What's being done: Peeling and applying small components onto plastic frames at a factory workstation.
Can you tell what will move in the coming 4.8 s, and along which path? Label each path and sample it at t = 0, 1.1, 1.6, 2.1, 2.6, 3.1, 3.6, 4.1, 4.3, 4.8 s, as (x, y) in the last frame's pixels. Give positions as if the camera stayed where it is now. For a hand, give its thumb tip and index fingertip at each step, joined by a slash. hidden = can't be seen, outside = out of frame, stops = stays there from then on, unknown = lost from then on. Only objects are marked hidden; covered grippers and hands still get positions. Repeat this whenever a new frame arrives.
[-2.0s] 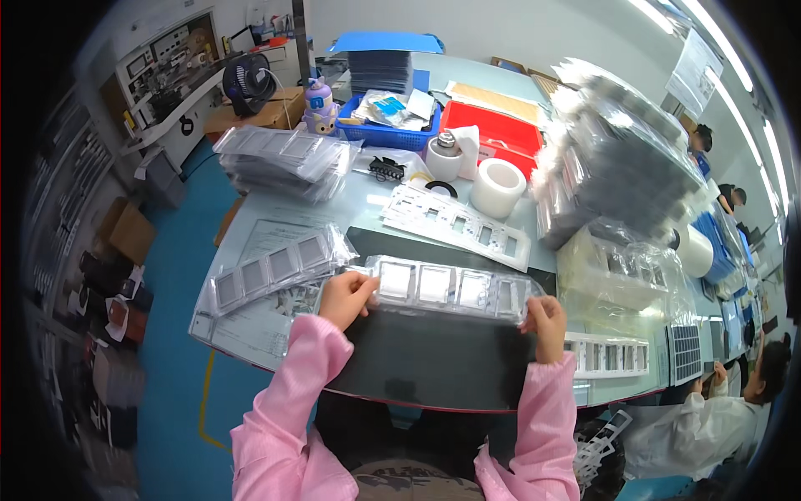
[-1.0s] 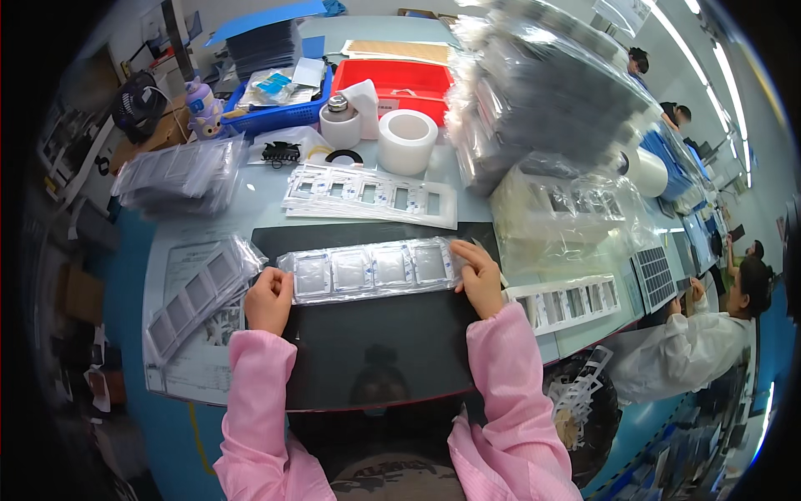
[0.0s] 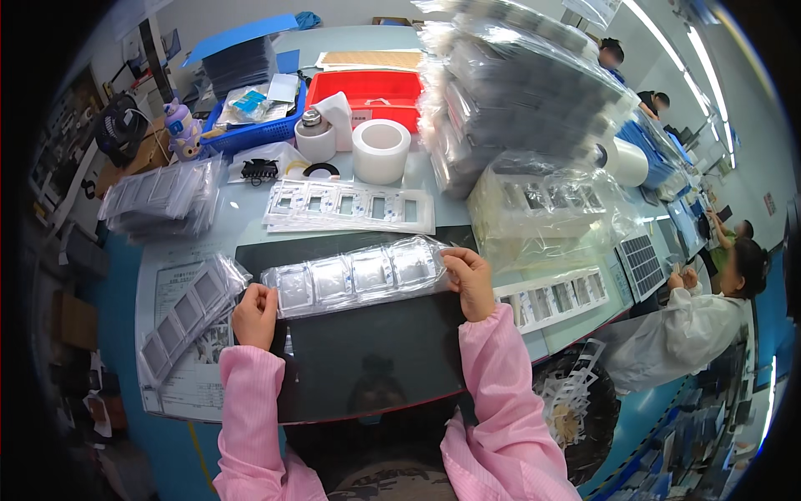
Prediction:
clear film strip with four silver frames: (354, 276) (356, 329) (355, 360) (353, 359) (349, 356) (354, 296) (356, 278) stops
right hand: (445, 260)/(439, 255) (451, 311)/(439, 294) (445, 364)/(434, 341) (439, 339)/(433, 323) (441, 336)/(441, 334) (456, 263)/(453, 266) (438, 249)/(442, 252) stops

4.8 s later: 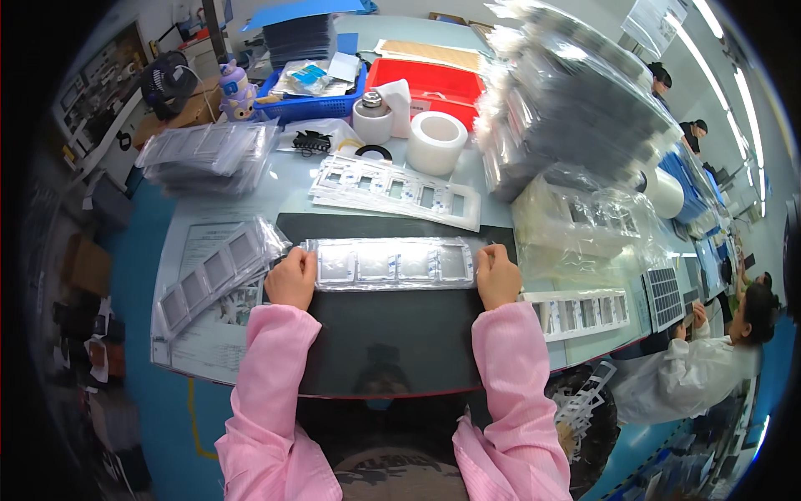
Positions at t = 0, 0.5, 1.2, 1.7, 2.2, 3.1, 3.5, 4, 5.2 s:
clear film strip with four silver frames: (215, 272) (215, 272) (215, 272) (223, 261) (221, 269) (369, 345) (372, 343) (370, 343) (380, 340)
transparent protective cover film: hidden hidden hidden hidden hidden (364, 343) (366, 341) (364, 341) (241, 343)
left hand: (311, 253)/(303, 262) (368, 265)/(359, 238) (245, 268)/(230, 237) (252, 264)/(235, 234) (250, 290)/(226, 253) (438, 373)/(443, 346) (443, 363)/(444, 357) (442, 361)/(442, 356) (162, 339)/(166, 320)
right hand: (481, 251)/(486, 251) (428, 262)/(438, 237) (410, 371)/(431, 332) (413, 367)/(431, 331) (418, 371)/(434, 337) (458, 363)/(458, 358) (455, 363)/(460, 362) (456, 362)/(460, 362) (484, 332)/(495, 337)

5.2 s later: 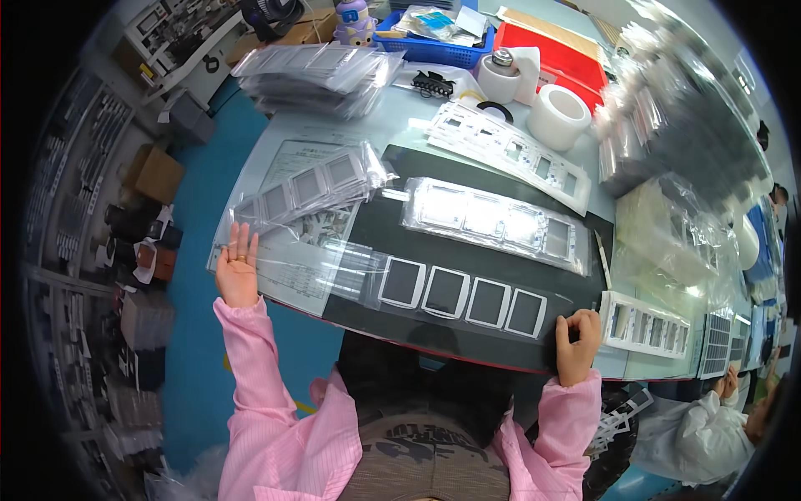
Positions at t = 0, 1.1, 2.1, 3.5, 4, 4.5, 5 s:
white die-cut adhesive backing sheet: (646, 327) (646, 327) (630, 323) (655, 329) (633, 425) (500, 361) (499, 365)
left hand: (223, 248)/(232, 229) (276, 270)/(278, 257) (446, 340)/(453, 339) (447, 343)/(456, 341) (476, 369)/(489, 348) (500, 345)/(501, 344) (495, 352)/(502, 352)
right hand: (562, 320)/(570, 327) (562, 321)/(573, 316) (675, 347)/(666, 356) (693, 364)/(697, 359) (664, 419)/(662, 407) (524, 363)/(522, 358) (510, 356)/(511, 340)

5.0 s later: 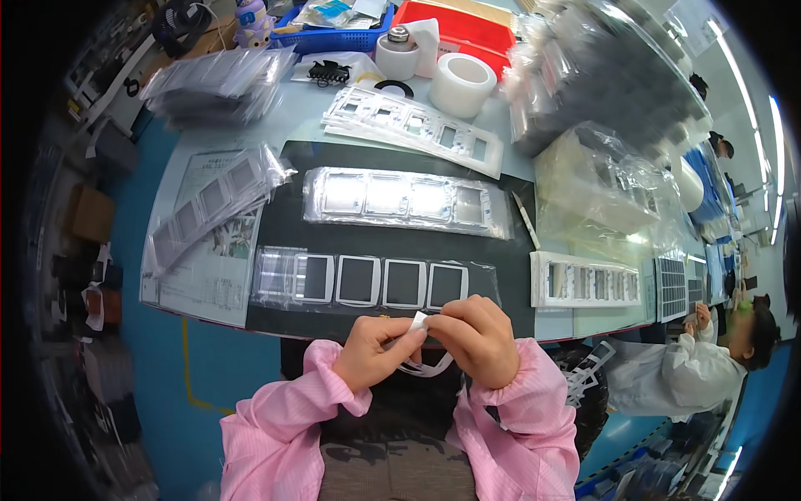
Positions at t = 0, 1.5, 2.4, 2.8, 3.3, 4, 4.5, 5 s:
white die-cut adhesive backing sheet: (423, 347) (418, 356) (419, 353) (422, 349) (423, 351) (438, 351) (444, 357) (430, 351)
left hand: (420, 334)/(429, 332) (406, 347)/(427, 319) (405, 343)/(426, 312) (407, 339)/(422, 312) (407, 340)/(426, 314) (423, 341)/(444, 315) (439, 343)/(457, 318) (415, 340)/(426, 306)
right hand: (437, 335)/(432, 319) (467, 293)/(475, 273) (467, 295)/(472, 275) (466, 293)/(470, 274) (465, 295)/(470, 275) (462, 294)/(469, 274) (467, 292)/(473, 274) (464, 288)/(471, 271)

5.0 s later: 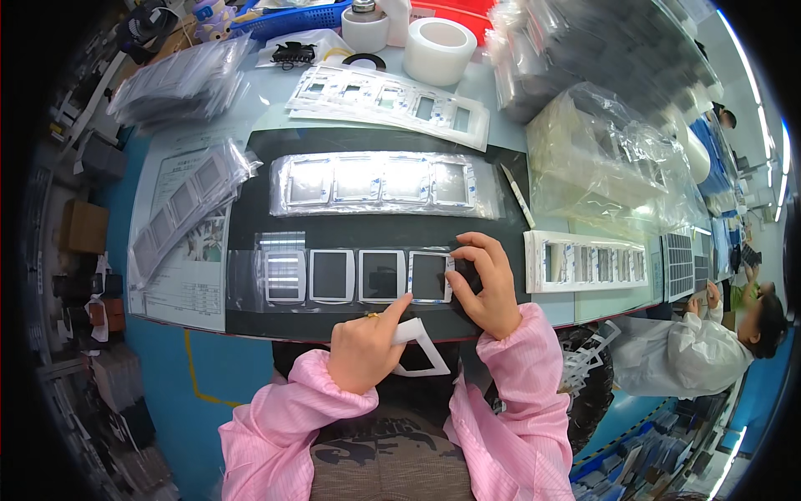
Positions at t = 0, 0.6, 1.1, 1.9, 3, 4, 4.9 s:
white die-cut adhesive backing sheet: (411, 351) (419, 323) (417, 320) (409, 347) (387, 365) (364, 360) (366, 357)
left hand: (400, 333)/(409, 297) (403, 301)/(409, 263) (404, 301)/(407, 263) (395, 330)/(402, 306) (380, 336)/(385, 350) (356, 338)/(366, 310) (359, 329)/(367, 306)
right hand: (450, 275)/(458, 256) (450, 269)/(457, 254) (456, 262)/(457, 252) (424, 356)/(428, 352) (411, 345)/(395, 333) (410, 275)/(418, 256) (406, 280)/(412, 263)

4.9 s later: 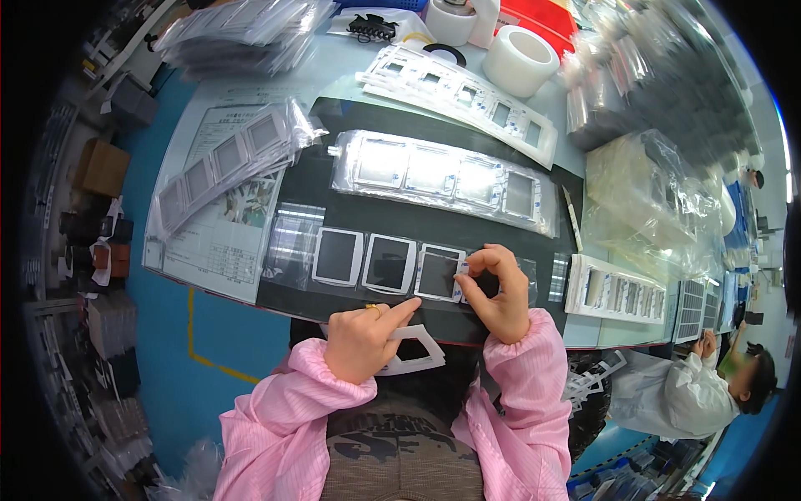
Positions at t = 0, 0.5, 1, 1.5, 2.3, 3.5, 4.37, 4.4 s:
white die-cut adhesive backing sheet: (405, 351) (406, 350) (414, 351) (435, 352) (427, 330) (427, 329) (416, 357) (416, 359)
left hand: (402, 322)/(416, 299) (396, 324)/(415, 296) (403, 327)/(424, 298) (428, 329)/(451, 303) (403, 305)/(417, 261) (406, 307)/(414, 257) (407, 332)/(423, 311) (410, 335)/(423, 316)

